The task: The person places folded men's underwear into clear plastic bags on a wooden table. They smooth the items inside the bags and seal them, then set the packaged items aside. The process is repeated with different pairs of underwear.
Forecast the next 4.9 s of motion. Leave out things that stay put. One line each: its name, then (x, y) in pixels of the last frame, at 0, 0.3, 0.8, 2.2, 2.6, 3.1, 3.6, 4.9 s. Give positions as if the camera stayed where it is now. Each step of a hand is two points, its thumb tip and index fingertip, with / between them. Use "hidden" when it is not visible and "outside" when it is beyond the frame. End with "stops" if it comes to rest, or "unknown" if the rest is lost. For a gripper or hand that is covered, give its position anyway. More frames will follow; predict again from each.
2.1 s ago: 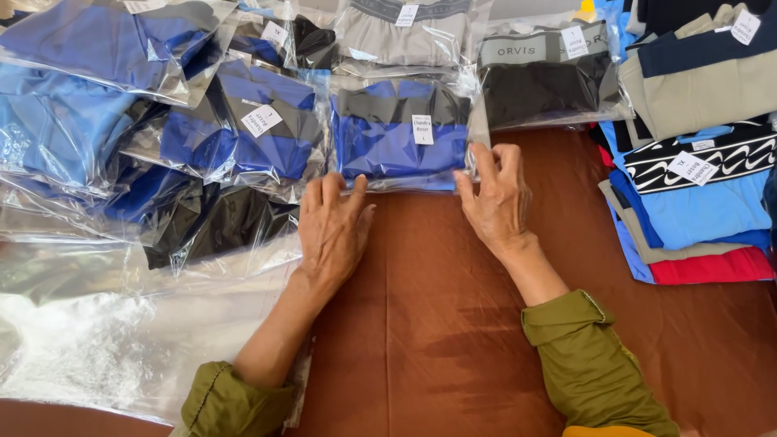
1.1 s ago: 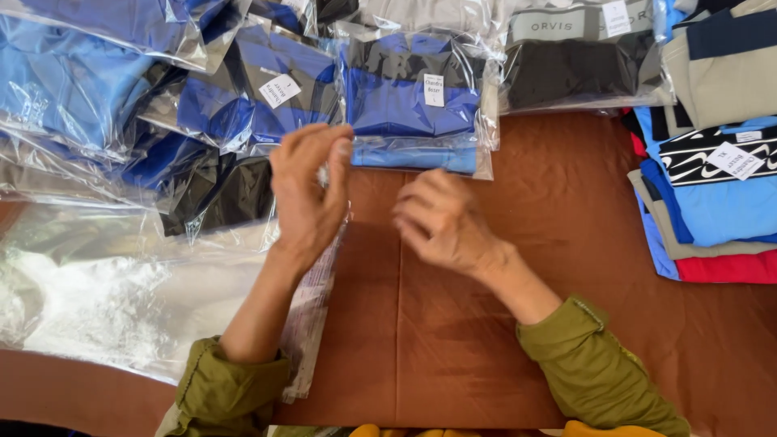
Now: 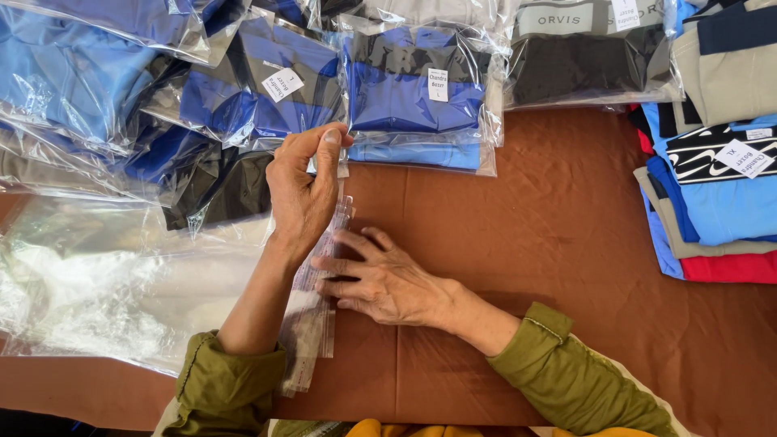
clear plastic bag: (170, 282) (218, 277) (456, 275) (459, 160) (447, 169) (462, 163) (460, 154) (460, 132)
left hand: (331, 132)/(349, 142) (338, 136)/(354, 142) (380, 177)/(382, 169) (408, 178)/(400, 171) (398, 204)/(394, 207) (397, 228)/(399, 218) (400, 232)/(401, 222) (398, 203)/(398, 220)
right hand: (337, 298)/(335, 289) (383, 256)/(387, 257) (562, 152)/(533, 191) (530, 127)/(532, 135) (527, 141)/(525, 146) (540, 134)/(534, 135) (537, 152)/(539, 131) (543, 155)/(538, 152)

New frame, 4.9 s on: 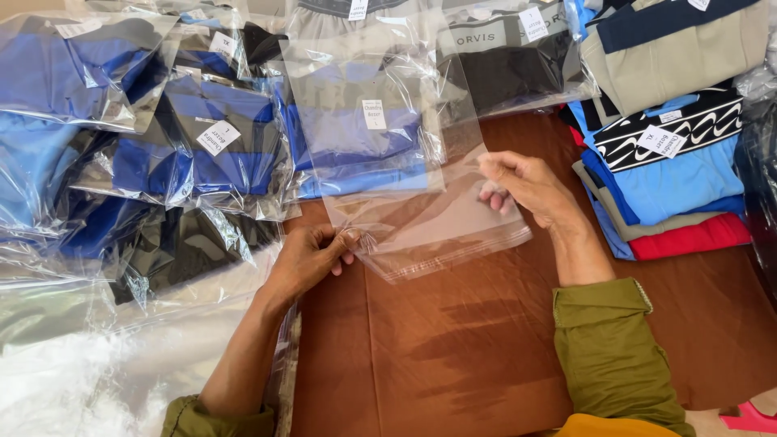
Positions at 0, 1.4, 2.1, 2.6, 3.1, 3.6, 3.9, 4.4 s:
clear plastic bag: (398, 158) (390, 155) (394, 156) (396, 156) (394, 161) (375, 167) (356, 181) (355, 180)
light blue boxers with black-and-white swoosh waistband: (670, 158) (670, 158) (675, 150) (665, 146) (535, 142) (489, 196) stops
left hand: (354, 233)/(356, 250) (383, 253)/(375, 230) (376, 244)/(372, 241) (378, 245)/(375, 240) (376, 249)/(374, 245) (348, 250)/(338, 253) (336, 262)/(325, 265) (336, 270)/(329, 271)
right hand: (482, 166)/(479, 162) (479, 188)/(473, 170) (664, 156)/(684, 144) (681, 166)/(680, 120) (538, 147)/(552, 119) (517, 193)/(499, 189) (522, 160)/(542, 150) (518, 180)/(537, 159)

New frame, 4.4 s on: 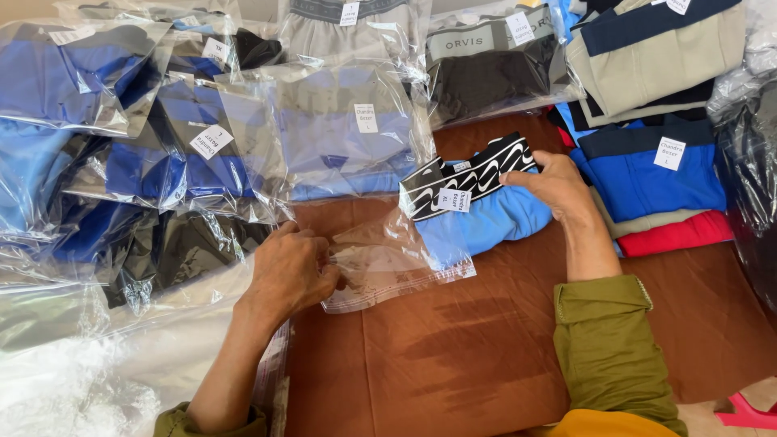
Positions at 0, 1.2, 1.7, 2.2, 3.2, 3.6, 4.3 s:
clear plastic bag: (346, 182) (346, 181) (344, 187) (349, 180) (361, 175) (361, 175) (355, 173)
light blue boxers with black-and-white swoosh waistband: (476, 200) (525, 185) (500, 199) (501, 181) (508, 144) (514, 138) (445, 243)
left hand: (328, 271)/(322, 272) (328, 267)/(321, 269) (352, 287)/(333, 274) (368, 267)/(355, 264) (371, 262)/(379, 260) (382, 265)/(397, 239) (379, 267)/(397, 228)
right hand: (507, 180)/(526, 160) (579, 154)/(580, 109) (508, 203)/(496, 147) (492, 215)/(485, 150) (509, 183)/(522, 156) (535, 161)/(536, 148) (476, 235)/(459, 229)

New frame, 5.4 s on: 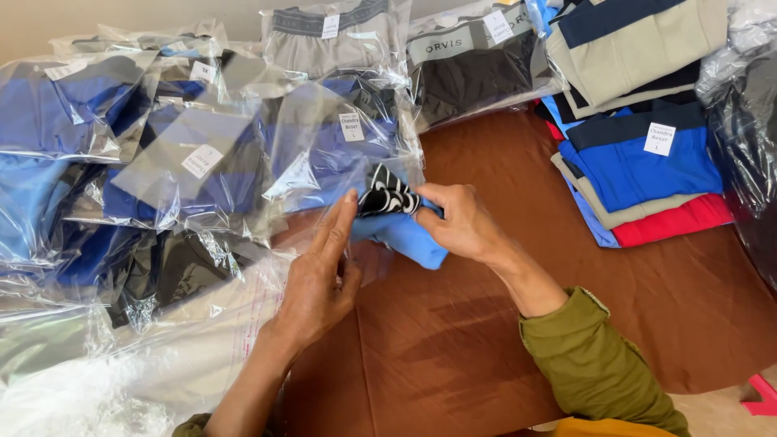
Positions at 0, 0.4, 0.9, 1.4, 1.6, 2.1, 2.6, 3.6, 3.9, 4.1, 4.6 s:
clear plastic bag: (267, 182) (257, 184) (273, 180) (352, 123) (351, 128) (347, 163) (364, 168) (370, 177) (371, 181) (372, 177) (377, 186)
light blue boxers with black-and-white swoosh waistband: (398, 216) (391, 217) (376, 210) (403, 186) (392, 197) (393, 187) (391, 192) (391, 192) (394, 200) (397, 198) (400, 207)
left hand: (350, 269)/(354, 197) (373, 265)/(333, 197) (370, 260)/(385, 213) (351, 235)/(288, 200) (356, 228)/(345, 201) (388, 283)/(386, 267) (384, 292)/(370, 224) (399, 303)/(366, 235) (392, 311)/(390, 263) (387, 311)/(389, 258) (350, 228)/(355, 249)
right hand: (421, 215)/(410, 213) (412, 211)/(398, 199) (399, 224)/(387, 217) (432, 192)/(423, 187) (424, 198)/(413, 191) (428, 203)/(420, 199) (424, 192)/(413, 178) (383, 238)/(402, 209) (373, 266)/(360, 221) (363, 251)/(358, 209) (449, 292)/(443, 300)

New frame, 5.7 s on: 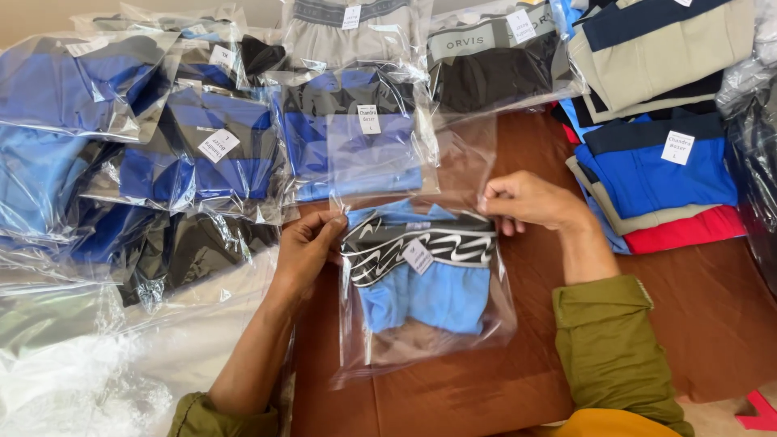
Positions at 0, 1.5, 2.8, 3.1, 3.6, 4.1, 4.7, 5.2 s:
clear plastic bag: (419, 245) (412, 233) (401, 221) (399, 222) (408, 224) (410, 214) (419, 213) (408, 206)
light blue boxers with black-and-white swoosh waistband: (420, 269) (411, 263) (412, 254) (411, 254) (420, 255) (415, 248) (419, 250) (408, 242)
left hand: (342, 218)/(345, 220) (329, 214)/(307, 203) (334, 212)/(341, 223) (329, 214)/(336, 224) (339, 214)/(330, 207) (351, 231)/(311, 196) (351, 236)/(315, 195) (339, 229)/(305, 185)
right hand: (481, 206)/(484, 211) (476, 194)/(485, 215) (499, 226)/(498, 230) (490, 226)/(494, 233) (502, 222)/(505, 231) (496, 216)/(499, 226) (492, 180)/(488, 183) (485, 184)/(490, 197)

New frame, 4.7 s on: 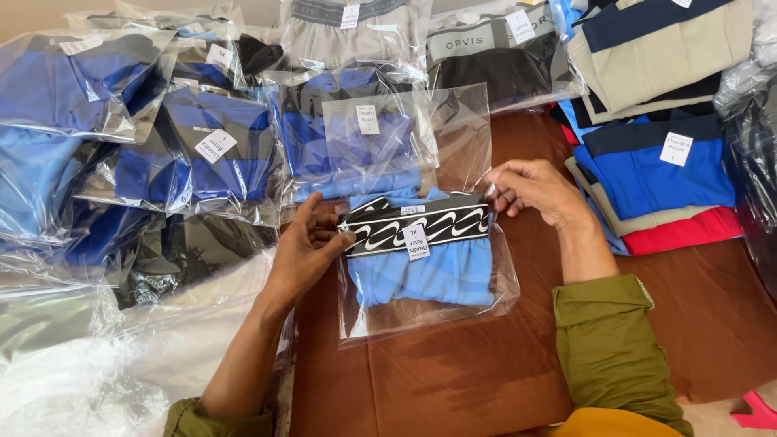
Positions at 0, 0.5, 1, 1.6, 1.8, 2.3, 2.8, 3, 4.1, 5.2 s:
clear plastic bag: (418, 212) (407, 206) (401, 194) (394, 194) (398, 195) (399, 184) (400, 188) (398, 185) (406, 193) (404, 200)
light blue boxers with black-and-white swoosh waistband: (418, 250) (407, 242) (404, 231) (411, 227) (410, 230) (407, 229) (408, 230) (407, 228) (408, 237) (404, 244)
left hand: (349, 236)/(313, 194) (337, 229)/(303, 184) (343, 233)/(307, 194) (356, 247)/(351, 257) (364, 275)/(350, 283) (349, 229)/(353, 242) (357, 242)/(351, 253) (355, 243)/(346, 257) (413, 307)/(427, 298) (426, 318)/(425, 314)
right hand: (491, 180)/(486, 183) (483, 184)/(488, 197) (487, 211)/(486, 217) (484, 210)/(489, 221) (489, 234)/(491, 232) (478, 262)/(470, 215) (488, 241)/(479, 234) (500, 233)/(487, 228) (493, 233)/(479, 226) (486, 261)/(486, 262)

